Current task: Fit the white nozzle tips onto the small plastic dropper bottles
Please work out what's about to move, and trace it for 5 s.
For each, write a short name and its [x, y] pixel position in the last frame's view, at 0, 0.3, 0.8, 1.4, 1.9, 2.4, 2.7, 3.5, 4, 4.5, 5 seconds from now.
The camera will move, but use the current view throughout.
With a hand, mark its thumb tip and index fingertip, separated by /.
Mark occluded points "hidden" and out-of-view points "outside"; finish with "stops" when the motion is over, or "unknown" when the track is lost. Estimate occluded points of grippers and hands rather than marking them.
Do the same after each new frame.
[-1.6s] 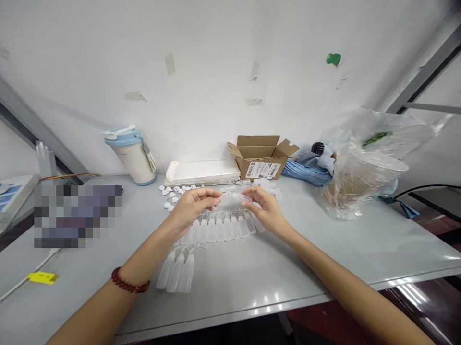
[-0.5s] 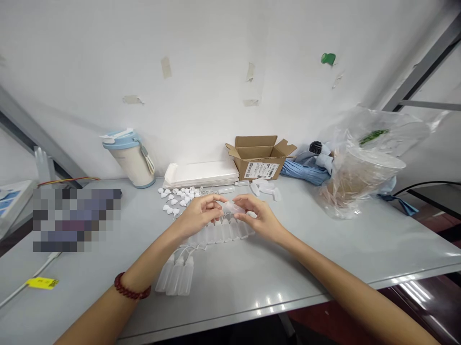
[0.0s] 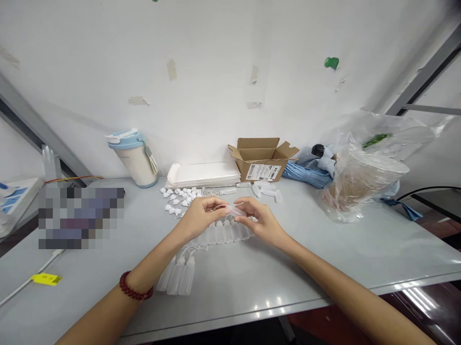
small translucent dropper bottle: [237, 211] [237, 213] [238, 217] [238, 214] [238, 215] [224, 242] [205, 274] [198, 274] [201, 271] [203, 276] [203, 276]
white nozzle tip: [228, 206] [228, 210] [229, 210] [238, 206] [238, 203] [224, 229] [207, 254] [202, 257] stops
left hand: [231, 210]/[231, 210] [232, 210]/[230, 216] [235, 214]/[230, 218] [239, 223]/[244, 207] [237, 223]/[243, 207] [224, 253]/[227, 232] [205, 286]/[209, 261] [198, 286]/[205, 264] [200, 276]/[204, 253] [198, 207]/[202, 210] [200, 206]/[201, 211]
right hand: [236, 218]/[233, 205] [234, 219]/[231, 209] [234, 218]/[232, 211] [238, 208]/[235, 207] [241, 203]/[232, 207] [225, 228]/[223, 237] [214, 261]/[210, 268] [213, 274]/[202, 262] [214, 274]/[206, 263] [246, 199]/[240, 199] [233, 194]/[226, 190]

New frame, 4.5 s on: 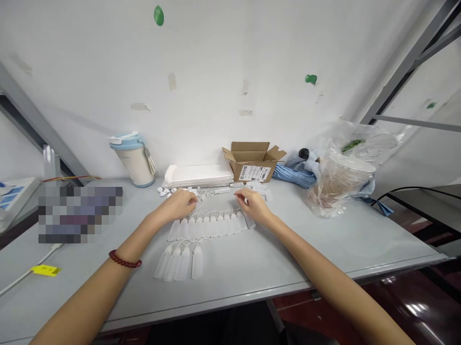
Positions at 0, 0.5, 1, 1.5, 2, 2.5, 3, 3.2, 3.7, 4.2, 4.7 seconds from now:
small translucent dropper bottle: [222, 191] [223, 189] [234, 188] [222, 204] [222, 206] [218, 208] [217, 209] [215, 209] [215, 212] [217, 209] [215, 216]
white nozzle tip: hidden [194, 202] [198, 196] [211, 203] [211, 204] [214, 205] [214, 205] [213, 205] [216, 206] [220, 199] [218, 209]
left hand: [194, 204]/[197, 207] [195, 203]/[196, 208] [200, 195]/[197, 193] [210, 202]/[211, 200] [213, 203]/[214, 203] [215, 208]/[214, 207] [215, 205]/[216, 207] [215, 205]/[215, 209] [216, 205]/[212, 210] [219, 217]/[221, 198] [220, 225]/[222, 207]
right hand: [238, 197]/[233, 197] [227, 193]/[220, 190] [236, 191]/[229, 187] [225, 208]/[217, 201] [226, 207]/[219, 203] [218, 215]/[214, 200] [217, 215]/[214, 204] [217, 215]/[215, 205] [214, 218]/[213, 208] [221, 209]/[212, 201] [215, 213]/[214, 211]

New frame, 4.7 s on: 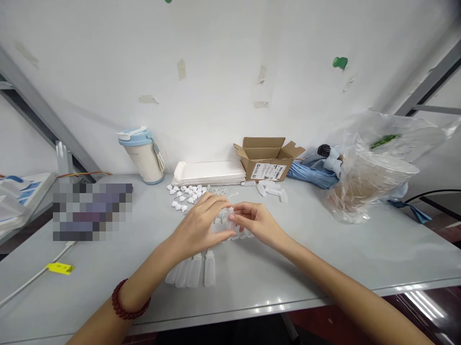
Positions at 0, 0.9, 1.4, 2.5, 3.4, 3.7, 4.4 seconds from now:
small translucent dropper bottle: [228, 219] [218, 273] stops
small translucent dropper bottle: [249, 183] [249, 183] [249, 183] [249, 183] [250, 184] [242, 200] [236, 203]
white nozzle tip: [230, 210] hidden hidden [217, 249] stops
white nozzle tip: hidden hidden hidden hidden [214, 197] [223, 202] [223, 204]
left hand: [233, 229]/[236, 209] [219, 289]/[220, 271] [223, 252]/[219, 239] [212, 195]/[218, 195] [216, 200]/[213, 198] [225, 206]/[222, 201] [226, 207]/[223, 204]
right hand: [228, 216]/[226, 213] [232, 275]/[234, 277] [228, 271]/[227, 272] [260, 191]/[254, 186] [253, 190]/[253, 175] [244, 201]/[244, 193] [241, 206]/[240, 199]

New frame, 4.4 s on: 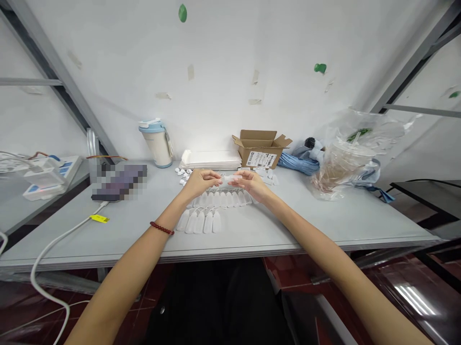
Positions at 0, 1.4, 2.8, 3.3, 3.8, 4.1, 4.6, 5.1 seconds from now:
small translucent dropper bottle: [232, 179] [228, 185] [228, 189] [228, 214] [226, 221] stops
white nozzle tip: [222, 179] [222, 184] [225, 180] [229, 205] [227, 211] stops
left hand: [224, 181]/[222, 180] [226, 182]/[222, 191] [230, 196]/[229, 180] [228, 225]/[227, 208] [226, 234]/[222, 216] [225, 233]/[221, 216] [228, 215]/[224, 207] [203, 183]/[209, 184]
right hand: [235, 179]/[235, 176] [230, 184]/[229, 182] [226, 179]/[227, 184] [230, 211]/[235, 215] [233, 220]/[233, 224] [233, 221]/[231, 224] [232, 221]/[230, 223] [248, 175]/[245, 179]

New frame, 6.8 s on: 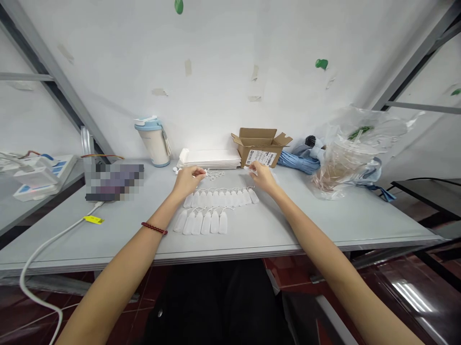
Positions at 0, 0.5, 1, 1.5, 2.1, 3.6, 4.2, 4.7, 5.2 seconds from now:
small translucent dropper bottle: [250, 170] [229, 179] [226, 183] [226, 182] [226, 184] [226, 180] [231, 187] [234, 215] [232, 225]
white nozzle tip: [205, 172] [213, 175] [220, 178] [221, 178] [221, 179] [220, 176] [231, 178] [236, 203] hidden
left hand: [206, 175]/[206, 175] [217, 176]/[212, 174] [222, 181]/[219, 178] [222, 180]/[221, 178] [221, 179]/[221, 177] [224, 179]/[225, 179] [231, 194]/[234, 181] [236, 228]/[237, 209] [234, 241]/[236, 221]
right hand: [252, 174]/[248, 170] [228, 183]/[230, 177] [226, 188]/[224, 179] [225, 188]/[222, 179] [225, 189]/[220, 178] [223, 186]/[222, 176] [226, 182]/[231, 178] [240, 204]/[239, 207] [242, 219]/[238, 223]

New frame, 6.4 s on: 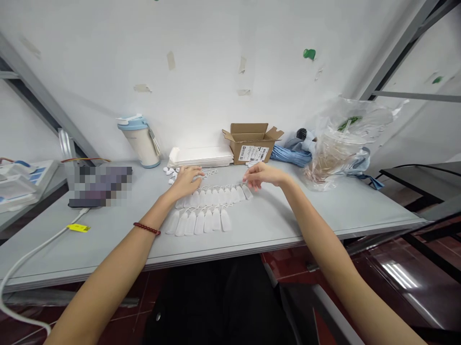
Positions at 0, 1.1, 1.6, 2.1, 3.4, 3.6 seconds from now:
small translucent dropper bottle: hidden [233, 172] [221, 179] [222, 179] [222, 179] [223, 184]
white nozzle tip: hidden [207, 170] [215, 175] [218, 173] [220, 171] [222, 174]
left hand: [199, 179]/[205, 177] [201, 179]/[210, 171] [209, 184]/[220, 175] [212, 186]/[223, 174] [222, 185]/[222, 172] [225, 190]/[224, 173]
right hand: [245, 179]/[247, 184] [233, 175]/[231, 170] [221, 185]/[219, 176] [223, 184]/[219, 172] [222, 180]/[224, 176] [223, 180]/[225, 177]

